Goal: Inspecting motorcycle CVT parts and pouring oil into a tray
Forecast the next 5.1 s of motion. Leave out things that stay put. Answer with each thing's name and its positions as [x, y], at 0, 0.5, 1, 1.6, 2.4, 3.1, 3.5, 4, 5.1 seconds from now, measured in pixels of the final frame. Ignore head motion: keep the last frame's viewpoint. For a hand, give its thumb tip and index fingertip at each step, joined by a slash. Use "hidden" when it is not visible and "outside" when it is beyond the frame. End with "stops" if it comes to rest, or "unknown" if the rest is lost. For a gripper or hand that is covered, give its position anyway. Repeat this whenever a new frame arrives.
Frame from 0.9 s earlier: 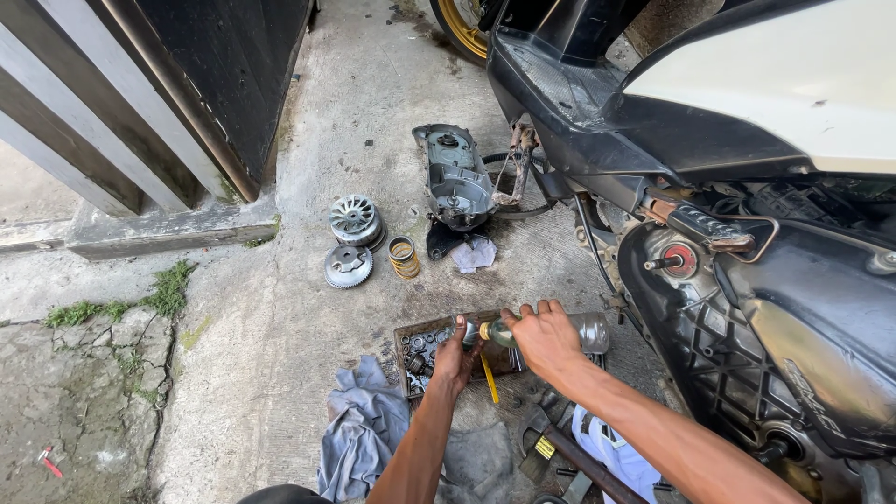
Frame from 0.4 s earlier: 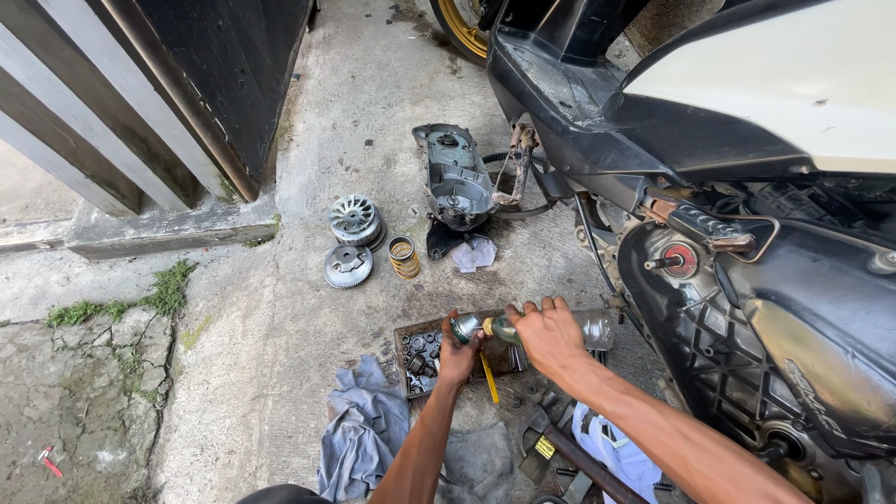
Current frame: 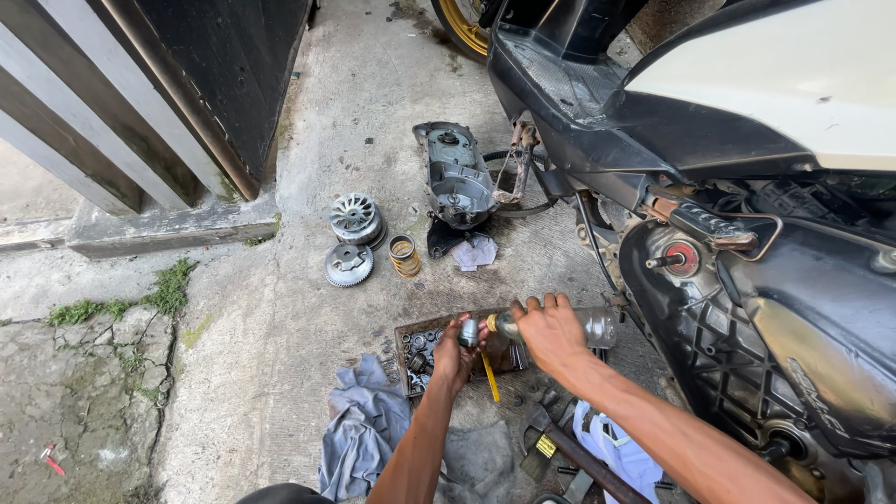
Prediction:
left hand: [456, 320]/[465, 316] [457, 317]/[464, 311] [488, 337]/[470, 320] [477, 322]/[475, 322] [463, 324]/[470, 324] [470, 329]/[466, 335] [488, 331]/[468, 323] [469, 325]/[471, 326] [475, 342]/[483, 338]

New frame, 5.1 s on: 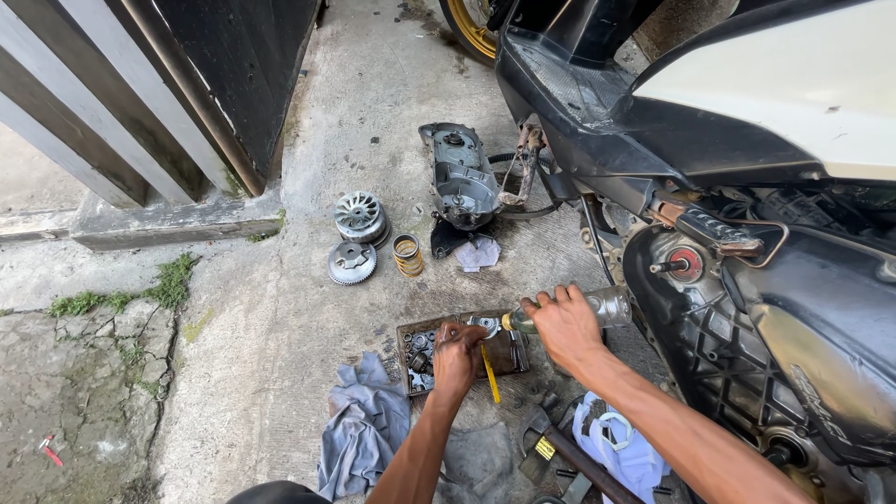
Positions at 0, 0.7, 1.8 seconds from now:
left hand: [479, 340]/[487, 337] [474, 352]/[474, 351] [456, 329]/[459, 329]

